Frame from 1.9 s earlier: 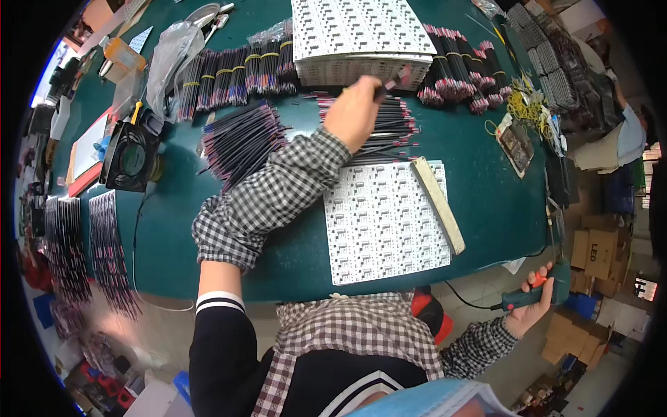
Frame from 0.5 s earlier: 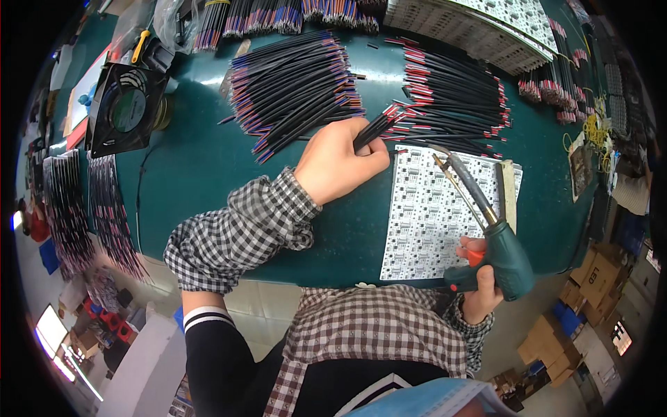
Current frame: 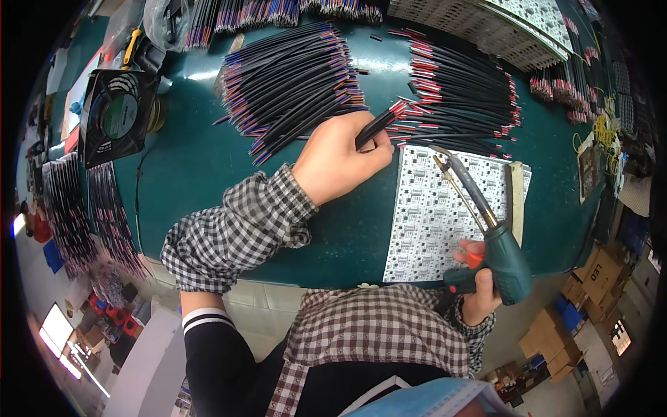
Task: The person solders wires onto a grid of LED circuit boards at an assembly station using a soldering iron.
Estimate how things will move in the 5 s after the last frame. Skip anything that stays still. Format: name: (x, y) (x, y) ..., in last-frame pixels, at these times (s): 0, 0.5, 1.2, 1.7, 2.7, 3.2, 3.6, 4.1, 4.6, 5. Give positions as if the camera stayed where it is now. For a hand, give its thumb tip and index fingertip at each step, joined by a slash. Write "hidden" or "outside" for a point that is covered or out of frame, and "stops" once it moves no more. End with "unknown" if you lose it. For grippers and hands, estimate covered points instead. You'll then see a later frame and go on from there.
green soldering gun: (501, 250) (550, 254) (541, 252) (525, 254) (484, 259) (479, 256) (479, 256) (474, 259) (487, 258) (485, 256)
bunch of black wires with red and white tips: (375, 126) (499, 84) hidden hidden hidden hidden hidden hidden hidden hidden
bunch of black wires with blue and brown tips: hidden hidden (296, 63) (374, 145) (380, 140) (381, 139) stops
left hand: (386, 151)/(373, 149) (486, 92)/(487, 75) (311, 76)/(310, 57) (388, 160)/(386, 150) (389, 155)/(373, 153) (390, 155)/(371, 153) unknown
right hand: (482, 273)/(486, 236) (541, 269)/(543, 236) (533, 269)/(532, 234) (514, 277)/(514, 237) (462, 281)/(459, 255) (453, 276)/(452, 263) (450, 276)/(452, 263) (431, 282)/(459, 245) (465, 275)/(463, 247) (462, 274)/(459, 248)

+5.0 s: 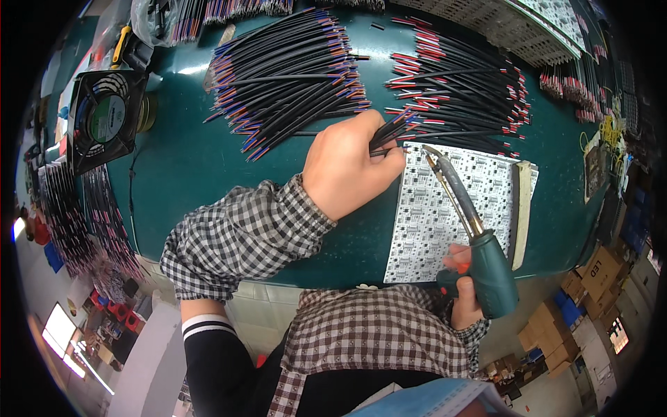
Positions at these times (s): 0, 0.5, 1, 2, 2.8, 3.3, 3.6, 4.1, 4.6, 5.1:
green soldering gun: (488, 260) (482, 256) (477, 256) (497, 267) (473, 268) (472, 266) (467, 267) (477, 271) (474, 266) (470, 265)
bunch of black wires with blue and brown tips: (385, 131) (388, 133) (389, 132) (379, 168) (377, 155) stops
left hand: (389, 154)/(376, 140) (390, 153)/(374, 143) (390, 151)/(374, 142) (384, 175)/(385, 158) (387, 174)/(374, 168) (388, 174)/(372, 168) (389, 173)/(373, 167) (390, 175)/(374, 169) (387, 167)/(373, 163) (387, 168)/(373, 163)
right hand: (464, 278)/(462, 249) (449, 276)/(459, 252) (435, 276)/(464, 240) (472, 291)/(479, 251) (437, 289)/(452, 259) (432, 285)/(462, 251) (425, 286)/(453, 253) (440, 289)/(467, 249) (434, 286)/(461, 246) (433, 284)/(456, 250)

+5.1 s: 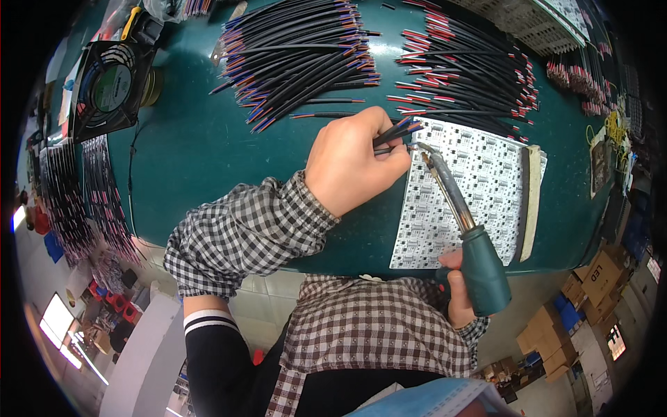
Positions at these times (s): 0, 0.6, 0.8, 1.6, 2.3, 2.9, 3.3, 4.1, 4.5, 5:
green soldering gun: (479, 255) (484, 259) (484, 259) (481, 259) (482, 259) (481, 257) (487, 260) (499, 273) (487, 276) (480, 274)
bunch of black wires with blue and brown tips: (389, 134) (389, 133) (389, 133) (393, 132) (394, 130) (395, 128) (394, 129) (363, 117) (381, 149) (388, 147)
left hand: (396, 149)/(382, 144) (397, 149)/(382, 144) (397, 149)/(384, 142) (404, 149)/(389, 140) (405, 149)/(388, 140) (404, 147)/(387, 139) (404, 146)/(388, 139) (357, 124)/(364, 114) (392, 164)/(387, 154) (395, 166)/(379, 155)
right hand: (440, 275)/(465, 240) (446, 278)/(469, 242) (447, 279)/(457, 254) (442, 276)/(455, 254) (456, 274)/(455, 257) (453, 275)/(453, 262) (457, 278)/(456, 261) (475, 294)/(488, 256) (456, 295)/(483, 252) (444, 296)/(473, 250)

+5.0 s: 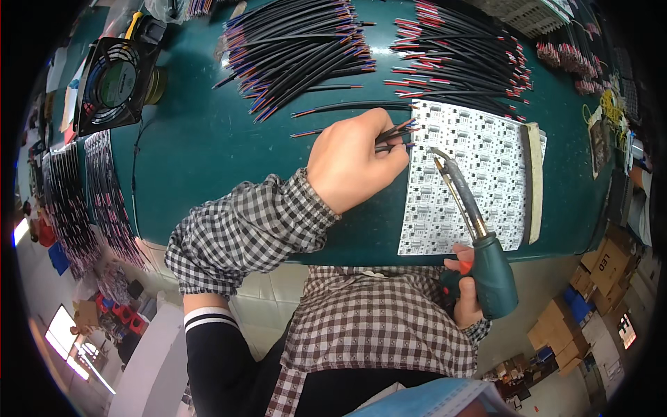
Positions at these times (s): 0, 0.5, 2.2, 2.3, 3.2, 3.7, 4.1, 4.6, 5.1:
bunch of black wires with blue and brown tips: (388, 133) (388, 134) (392, 124) (392, 124) (394, 126) (391, 127) (389, 171) (388, 149) (389, 149)
left hand: (396, 151)/(380, 142) (396, 153)/(380, 146) (394, 148)/(381, 143) (394, 148)/(382, 143) (395, 151)/(384, 143) (396, 148)/(387, 141) (390, 175)/(397, 160) (397, 167)/(384, 158) (395, 168)/(381, 158)
right hand: (455, 284)/(482, 237) (447, 280)/(479, 235) (449, 285)/(461, 248) (448, 286)/(459, 250) (439, 280)/(453, 256) (452, 286)/(478, 242) (471, 288)/(478, 251) (450, 291)/(483, 246) (441, 287)/(472, 246)

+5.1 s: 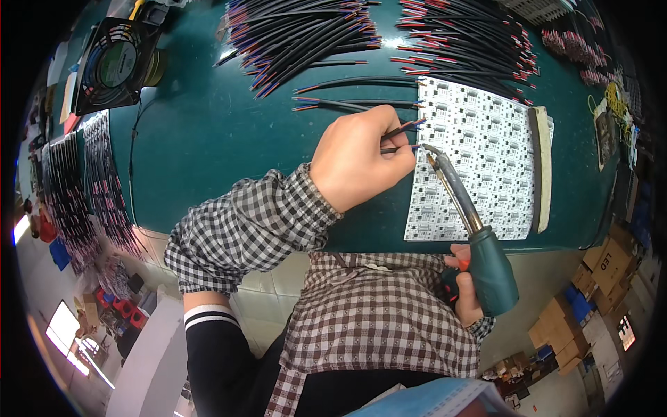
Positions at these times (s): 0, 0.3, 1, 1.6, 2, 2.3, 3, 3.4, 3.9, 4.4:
right hand: (448, 278)/(479, 235) (443, 276)/(473, 237) (449, 284)/(477, 238) (448, 281)/(476, 237) (439, 280)/(463, 245) (445, 284)/(476, 240) (461, 275)/(457, 264) (458, 273)/(454, 264) (463, 278)/(457, 263) (476, 282)/(478, 244)

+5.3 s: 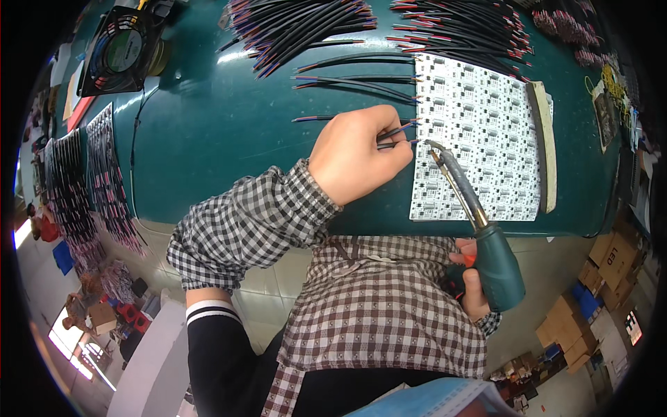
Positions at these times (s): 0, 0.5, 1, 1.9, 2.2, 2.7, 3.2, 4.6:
bunch of black wires with blue and brown tips: (390, 133) (390, 135) (391, 133) (394, 128) (394, 128) (396, 128) (389, 121) (392, 156)
left hand: (403, 147)/(386, 142) (402, 150)/(385, 143) (401, 150)/(385, 142) (398, 147)/(388, 134) (399, 144)/(390, 132) (398, 145)/(386, 134) (389, 137)/(390, 123) (402, 161)/(391, 151)
right hand: (456, 276)/(481, 229) (451, 275)/(483, 227) (448, 273)/(462, 239) (456, 280)/(466, 242) (465, 275)/(460, 249) (446, 278)/(467, 239) (474, 280)/(472, 247) (451, 278)/(472, 233)

